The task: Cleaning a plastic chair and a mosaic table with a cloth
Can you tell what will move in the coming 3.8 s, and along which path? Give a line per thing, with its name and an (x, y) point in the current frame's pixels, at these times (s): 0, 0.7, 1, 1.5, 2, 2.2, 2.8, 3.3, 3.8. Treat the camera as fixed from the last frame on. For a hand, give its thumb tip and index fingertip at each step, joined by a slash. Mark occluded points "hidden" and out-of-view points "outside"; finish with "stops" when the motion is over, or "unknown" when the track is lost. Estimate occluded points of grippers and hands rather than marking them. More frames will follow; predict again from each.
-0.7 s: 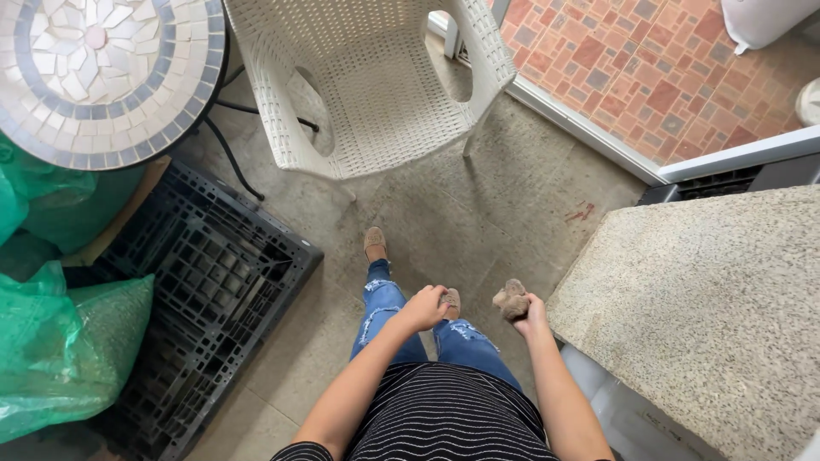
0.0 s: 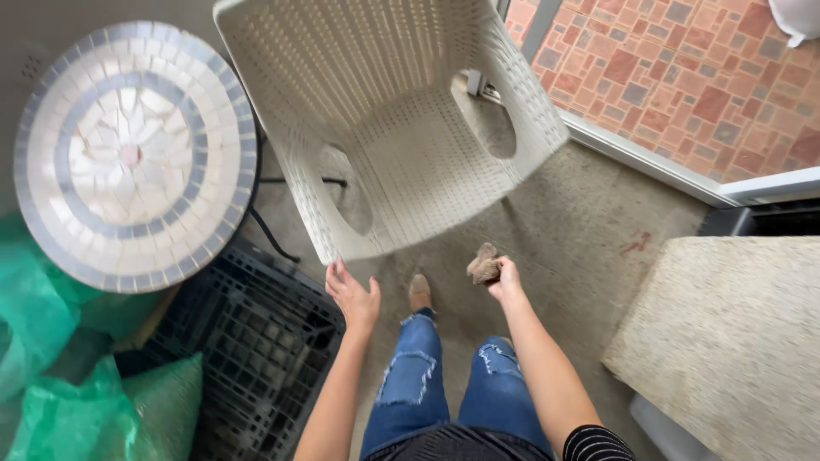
brown cloth: (484, 265) (472, 217) (383, 247) (521, 179) (405, 228) (402, 210) (510, 111) outside outside
metal-framed sliding door: (542, 26) (542, 26) (542, 26) (542, 26) (542, 26) (542, 26) outside outside outside
left hand: (372, 281)/(339, 256) (335, 221)/(295, 209) (336, 219)/(297, 205) (328, 216)/(290, 206) (370, 221)/(332, 192) (407, 226)/(402, 185) (501, 127)/(496, 101) outside outside
right hand: (494, 256)/(486, 256) (485, 208)/(478, 214) (387, 239)/(384, 242) (541, 163)/(531, 163) (416, 223)/(425, 227) (413, 199)/(397, 203) outside outside outside

